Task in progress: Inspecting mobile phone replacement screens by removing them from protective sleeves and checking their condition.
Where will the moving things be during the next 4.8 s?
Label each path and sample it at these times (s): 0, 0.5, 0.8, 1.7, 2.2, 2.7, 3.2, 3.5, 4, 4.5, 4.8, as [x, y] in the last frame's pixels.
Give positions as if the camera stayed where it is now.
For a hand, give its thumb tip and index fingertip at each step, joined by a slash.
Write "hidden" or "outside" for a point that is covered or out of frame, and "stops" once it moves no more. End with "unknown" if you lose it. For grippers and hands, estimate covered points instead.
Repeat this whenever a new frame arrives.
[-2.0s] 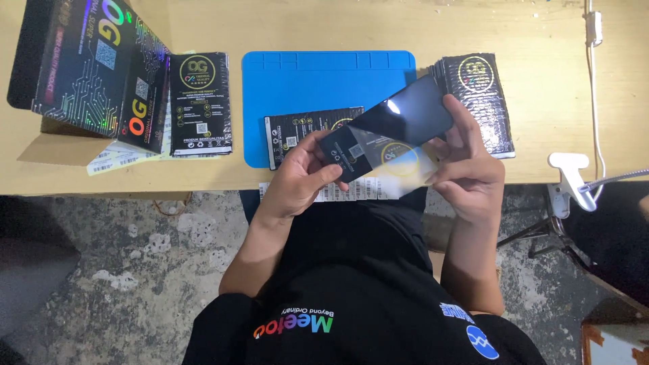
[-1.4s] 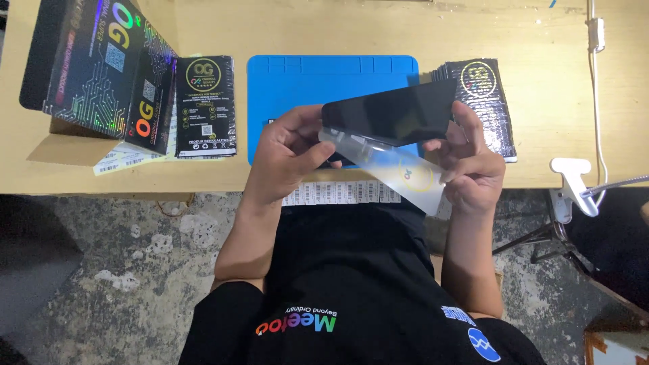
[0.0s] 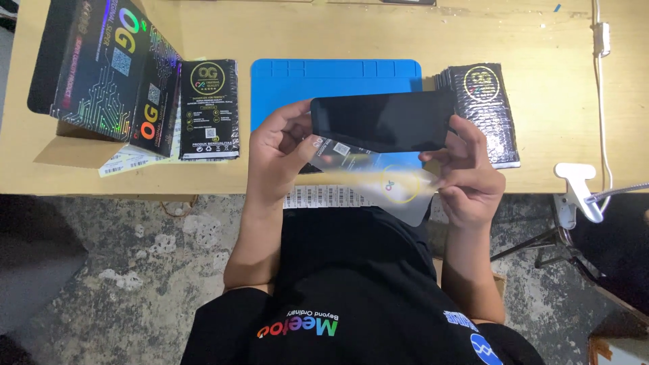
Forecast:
black phone replacement screen: [382, 122] [378, 132] [376, 135] [372, 139] [377, 146] [378, 162] [371, 168] [376, 168] stops
clear protective film with gold logo: [373, 180] [372, 180] [371, 182] [371, 187] [377, 148] [378, 163] [371, 168] [376, 167] [383, 156] stops
left hand: [319, 139]/[316, 104] [303, 142]/[312, 116] [308, 150]/[317, 122] [308, 158]/[318, 129] [313, 158]/[324, 128] [316, 173]/[341, 131] [312, 160]/[342, 136] [318, 153]/[343, 136] [327, 154]/[353, 140] [320, 151]/[335, 147] [326, 151]/[338, 158]
right hand: [441, 191]/[437, 190] [437, 193]/[436, 193] [437, 195]/[434, 194] [439, 196]/[437, 194] [457, 176]/[451, 167] [447, 170]/[444, 177] [438, 191]/[440, 193] [448, 177]/[447, 180] [457, 151]/[457, 155] [455, 154]/[461, 158] [459, 159]/[463, 164]

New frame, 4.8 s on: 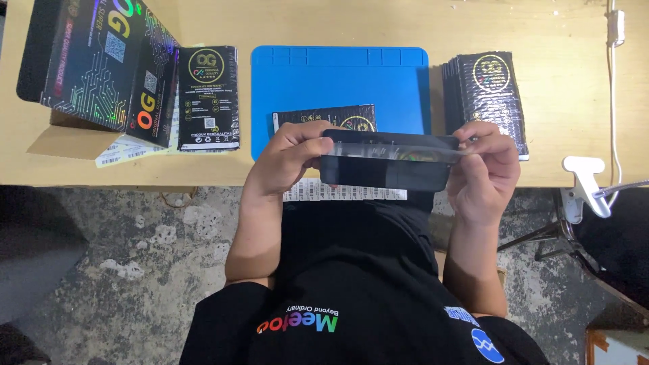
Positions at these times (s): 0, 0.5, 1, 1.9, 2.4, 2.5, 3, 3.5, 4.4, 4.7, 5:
black phone replacement screen: [386, 160] [397, 169] [384, 102] [413, 109] [415, 107] [417, 110] [399, 96] [410, 108] [437, 128] stops
clear protective film with gold logo: [388, 149] [403, 169] [384, 102] [413, 109] [415, 107] [417, 110] [399, 96] [410, 108] [437, 128] stops
left hand: [330, 142]/[342, 148] [346, 153]/[317, 168] [337, 130]/[349, 104] [358, 146]/[365, 129] [377, 159]/[374, 136] [377, 161]/[374, 138] [384, 156]/[376, 137] [389, 164]/[380, 144] [397, 175]/[394, 156] stops
right hand: [467, 151]/[471, 156] [488, 173]/[483, 181] [487, 159]/[478, 161] [485, 150]/[499, 98] [386, 179]/[390, 135] [394, 174]/[396, 133] [393, 155]/[401, 127] [416, 142]/[408, 143] [416, 154]/[412, 160] [443, 138]/[412, 149] [423, 150]/[420, 141]

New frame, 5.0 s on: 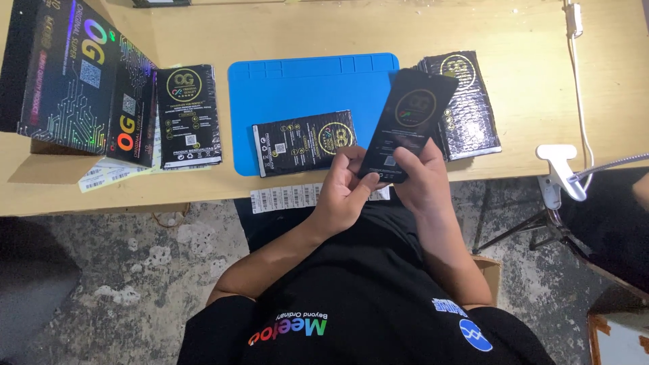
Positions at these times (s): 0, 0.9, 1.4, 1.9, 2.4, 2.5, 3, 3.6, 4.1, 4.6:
black phone replacement screen: [407, 126] [416, 133] [419, 137] [417, 136] [416, 136] [417, 135] [418, 137] [405, 129] [374, 155] [375, 144]
clear protective film with gold logo: [407, 126] [416, 133] [419, 137] [417, 136] [416, 136] [417, 135] [418, 137] [405, 129] [374, 155] [375, 144]
left hand: [375, 174]/[371, 155] [378, 180]/[376, 160] [380, 180]/[378, 163] [380, 180]/[377, 162] [378, 179]/[375, 161] [378, 178]/[375, 160] [380, 180]/[377, 161] [374, 177]/[367, 159] [357, 151]/[363, 136] [339, 149]/[336, 108]
right hand: [400, 151]/[396, 142] [414, 143]/[413, 138] [443, 130]/[417, 137] [424, 139]/[425, 134] [430, 131]/[417, 139] [435, 131]/[419, 138] [438, 134]/[422, 134] [457, 128]/[407, 116] [380, 167]/[372, 148] [385, 155]/[380, 137]

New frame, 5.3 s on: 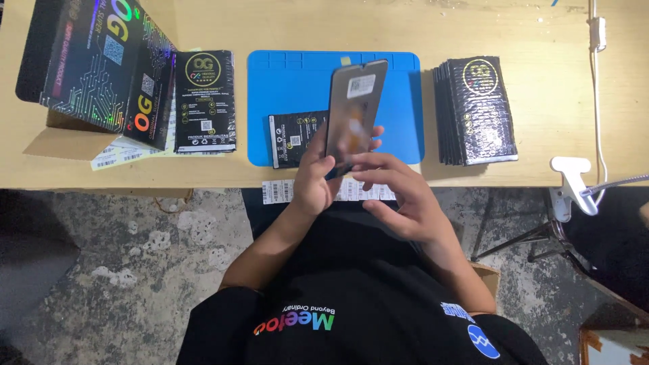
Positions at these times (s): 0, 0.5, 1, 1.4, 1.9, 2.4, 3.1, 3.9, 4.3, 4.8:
black phone replacement screen: [355, 119] [322, 107] [331, 115] [331, 113] [344, 121] [377, 143] [377, 148] [387, 157] [355, 131] [366, 100]
small white barcode sticker: hidden [396, 187] [396, 187] [396, 187] [417, 195] [375, 164] [363, 157] [372, 161] [344, 136] [360, 112]
left hand: [331, 156]/[349, 113] [329, 186]/[316, 102] [338, 177]/[323, 96] [333, 176]/[312, 89] [340, 189]/[319, 96] [357, 204]/[344, 121] [359, 212]/[352, 131] [353, 217]/[375, 142] [345, 196]/[327, 113] [368, 176]/[349, 90]
right hand: [363, 202]/[353, 175] [407, 217]/[386, 212] [434, 230]/[401, 199] [433, 223]/[401, 198] [469, 224]/[427, 209] [365, 172]/[393, 181] [360, 154]/[379, 173] [364, 155]/[475, 69] [391, 163]/[423, 138] [479, 223]/[423, 179]

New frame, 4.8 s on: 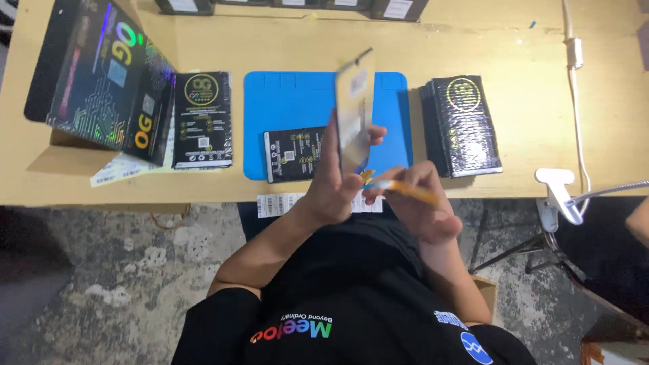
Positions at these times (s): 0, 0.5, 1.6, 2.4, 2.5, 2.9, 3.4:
black phone replacement screen: [355, 117] [407, 129] [429, 133] [450, 135] [452, 132] [438, 143] [419, 173]
clear protective film with gold logo: hidden [407, 129] [429, 133] [450, 135] [452, 132] [438, 143] [419, 173]
black OG bubble sleeve: [306, 153] [306, 153] [316, 150] [330, 165] [338, 166] [349, 169] [342, 176]
left hand: [358, 188]/[339, 107] [401, 171]/[409, 133] [332, 191]/[331, 128] [356, 191]/[365, 139] [360, 196]/[370, 136] [381, 197]/[374, 129] [376, 202]/[375, 136]
right hand: [465, 233]/[412, 190] [402, 172]/[404, 146] [414, 167]/[406, 166] [428, 165]/[427, 174] [427, 163]/[419, 164] [416, 174]/[401, 165] [389, 202]/[395, 163]

